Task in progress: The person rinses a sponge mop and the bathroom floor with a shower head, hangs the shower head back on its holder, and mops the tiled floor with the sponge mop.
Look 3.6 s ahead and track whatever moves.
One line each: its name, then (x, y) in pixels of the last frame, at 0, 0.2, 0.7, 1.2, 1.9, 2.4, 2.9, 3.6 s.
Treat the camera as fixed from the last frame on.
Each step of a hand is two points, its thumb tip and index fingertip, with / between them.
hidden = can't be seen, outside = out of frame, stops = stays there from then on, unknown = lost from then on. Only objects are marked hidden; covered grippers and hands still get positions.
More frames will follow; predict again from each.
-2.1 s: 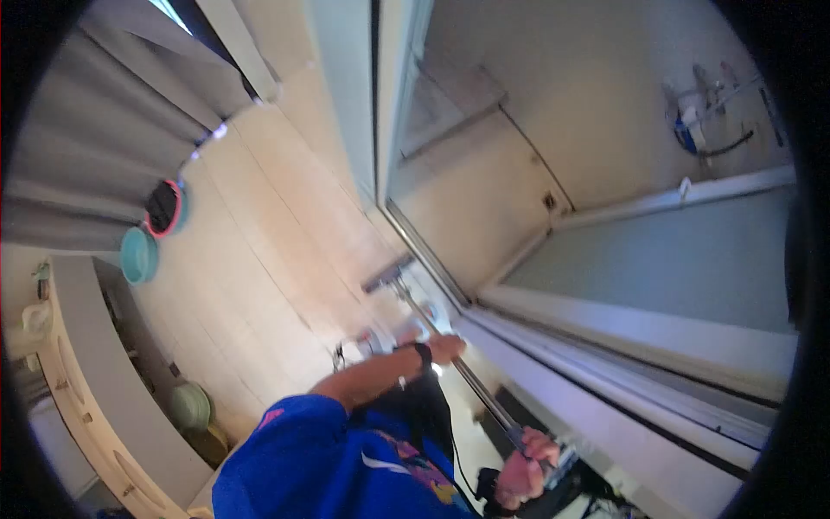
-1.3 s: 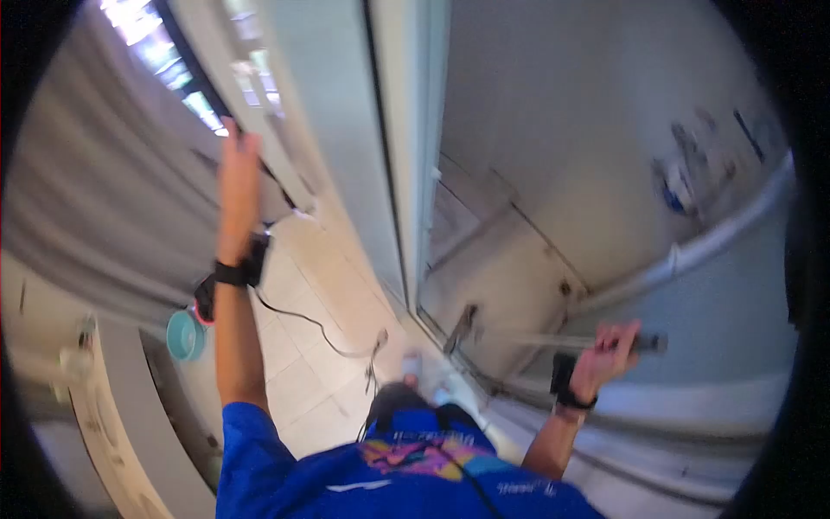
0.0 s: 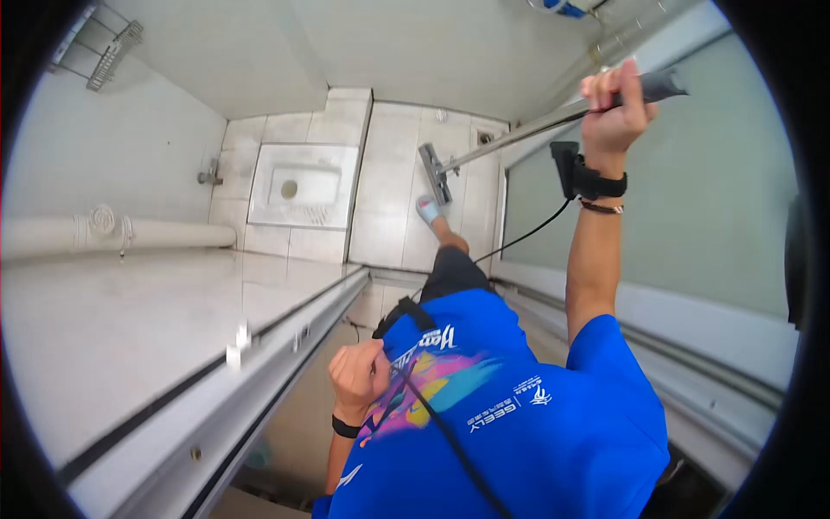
sponge mop with metal handle: (508, 139) (487, 23) outside (365, 14) (322, 46) (313, 20) (300, 18) (300, 18)
left hand: (377, 352)/(377, 345) (379, 258)/(379, 245) (387, 114)/(382, 107) (368, 70)/(368, 59) (337, 94)/(329, 86) (344, 71)/(329, 58) (344, 115)/(338, 109) (490, 36)/(494, 20)
right hand: (633, 67)/(620, 97) outside/(540, 18) outside outside outside outside outside unknown

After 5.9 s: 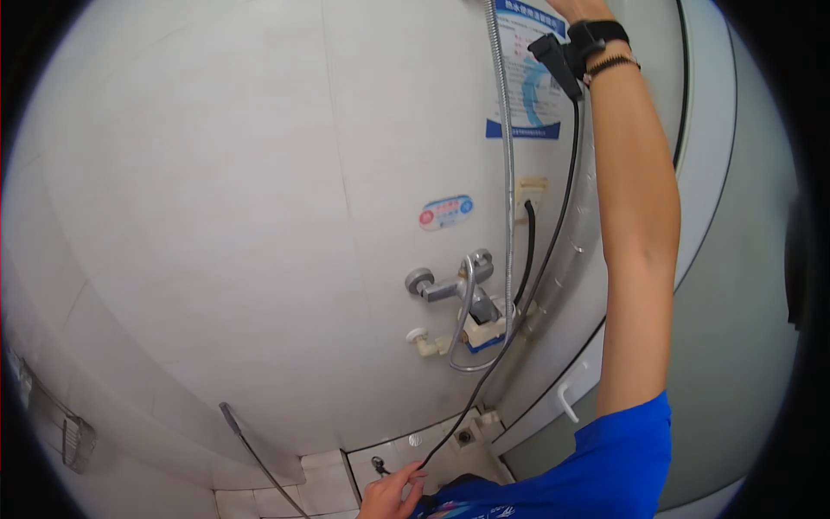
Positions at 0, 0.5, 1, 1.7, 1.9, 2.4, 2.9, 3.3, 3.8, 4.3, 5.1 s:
sponge mop with metal handle: (270, 475) (270, 475) (270, 475) (270, 475) (270, 475) (270, 475) (270, 475) (270, 475) (270, 475) (270, 475) (317, 505)
chrome handheld shower head: hidden (340, 345) (294, 492) outside outside outside outside outside outside outside outside

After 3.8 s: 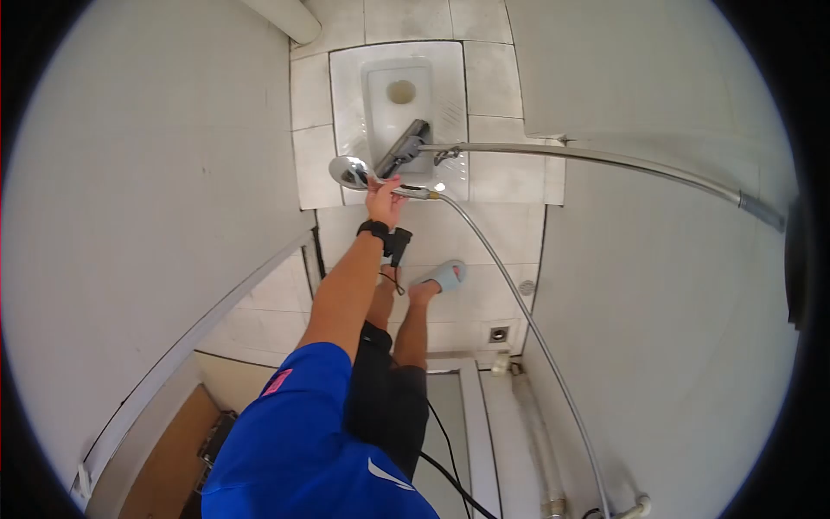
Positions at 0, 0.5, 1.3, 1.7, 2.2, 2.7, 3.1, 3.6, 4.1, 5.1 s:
sponge mop with metal handle: (519, 149) (519, 149) (471, 148) (457, 166) (458, 189) (459, 192) stops
chrome handheld shower head: (363, 166) (363, 175) (357, 193) (353, 184) (346, 169) (369, 146) (386, 138) (412, 129) (397, 137) (380, 133)

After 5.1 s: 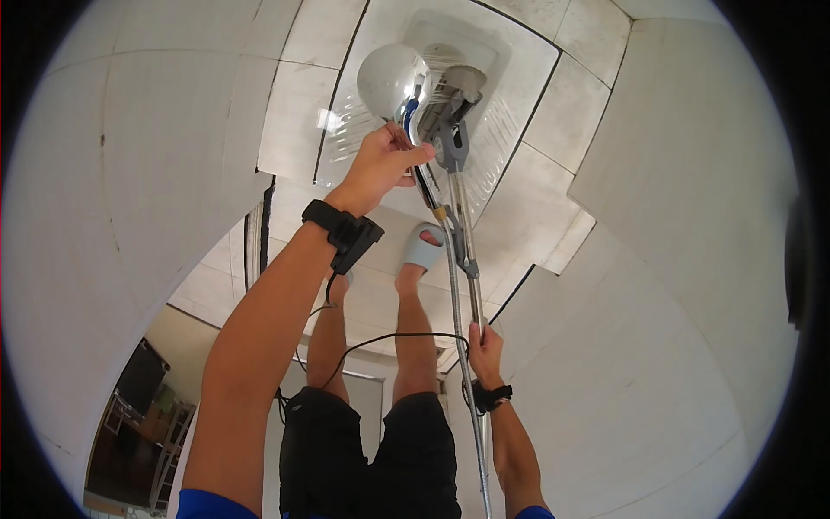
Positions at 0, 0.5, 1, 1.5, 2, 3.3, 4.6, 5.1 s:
sponge mop with metal handle: (466, 240) (467, 242) (479, 237) (491, 229) (498, 226) (494, 231) (482, 226) (496, 221)
chrome handheld shower head: (406, 117) (393, 133) (384, 139) (364, 160) (354, 201) (392, 204) (402, 152) (353, 85)
left hand: (431, 149)/(417, 147) (416, 161)/(402, 161) (407, 163)/(395, 162) (391, 183)/(386, 176) (381, 211)/(372, 205) (417, 220)/(409, 211) (437, 188)/(422, 179) (421, 122)/(392, 124)
right hand: (472, 323)/(478, 342) (477, 326)/(484, 344) (483, 332)/(484, 349) (487, 328)/(487, 347) (488, 330)/(487, 347) (485, 328)/(483, 346) (485, 291)/(492, 308) (496, 285)/(501, 301)

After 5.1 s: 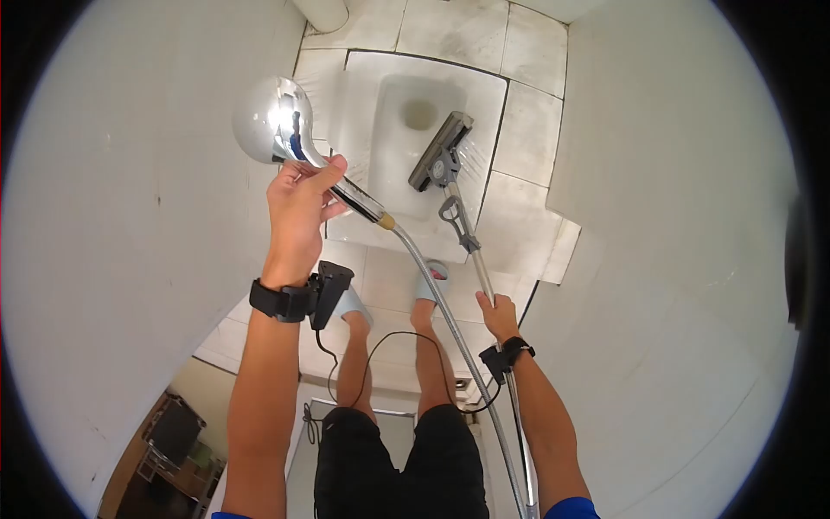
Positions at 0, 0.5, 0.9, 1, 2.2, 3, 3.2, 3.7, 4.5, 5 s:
sponge mop with metal handle: (468, 237) (468, 241) (468, 242) (467, 242) (471, 252) (472, 255) (472, 254) (457, 255) (437, 257) (437, 254)
chrome handheld shower head: (301, 148) (352, 133) (369, 140) (365, 142) (380, 144) (386, 170) (386, 174) (359, 182) (353, 180) (380, 170)
left hand: (342, 160)/(329, 166) (388, 154)/(376, 156) (399, 167)/(393, 165) (392, 169)/(388, 168) (399, 160)/(395, 164) (405, 183)/(398, 187) (404, 187)/(398, 191) (378, 195)/(378, 195) (372, 193)/(371, 194) (401, 185)/(397, 186)
right hand: (479, 293)/(489, 308) (479, 296)/(488, 310) (479, 297)/(490, 310) (479, 298)/(490, 311) (482, 305)/(493, 318) (482, 305)/(494, 319) (483, 306)/(495, 320) (477, 304)/(486, 311) (459, 310)/(469, 315) (459, 309)/(468, 313)

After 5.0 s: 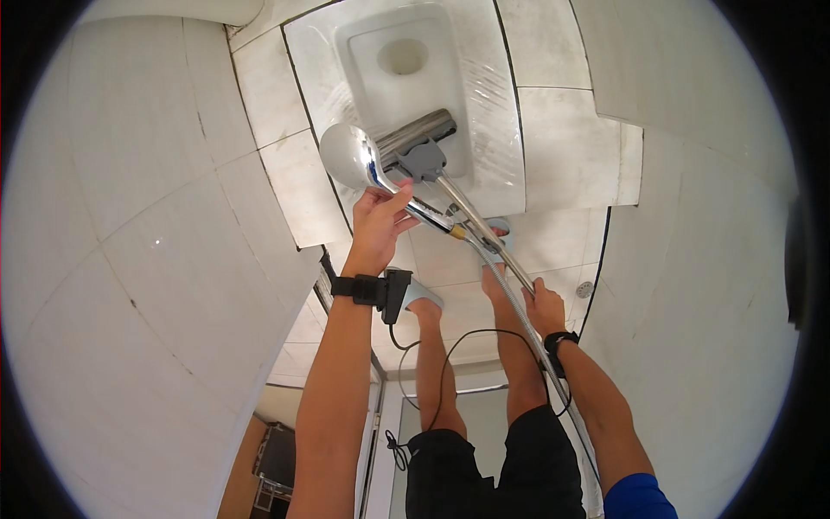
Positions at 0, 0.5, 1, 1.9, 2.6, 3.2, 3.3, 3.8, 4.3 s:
sponge mop with metal handle: (482, 230) (487, 228) (494, 226) (498, 233) (501, 237) (501, 231) (502, 229) (502, 227) (478, 236)
chrome handheld shower head: (372, 176) (363, 183) (327, 189) (333, 166) (351, 156) (363, 165) (363, 166) (347, 160) (320, 226)
left hand: (406, 187)/(404, 186) (405, 198)/(404, 194) (365, 198)/(367, 198) (363, 175)/(370, 175) (378, 165)/(382, 168) (389, 172)/(386, 176) (391, 173)/(387, 179) (375, 172)/(375, 175) (341, 231)/(347, 229)
right hand: (524, 289)/(536, 291) (529, 287)/(541, 289) (536, 286)/(549, 294) (527, 297)/(542, 306) (524, 304)/(537, 312) (525, 300)/(538, 310) (526, 299)/(539, 310) (524, 295)/(537, 309) (518, 292)/(531, 298)

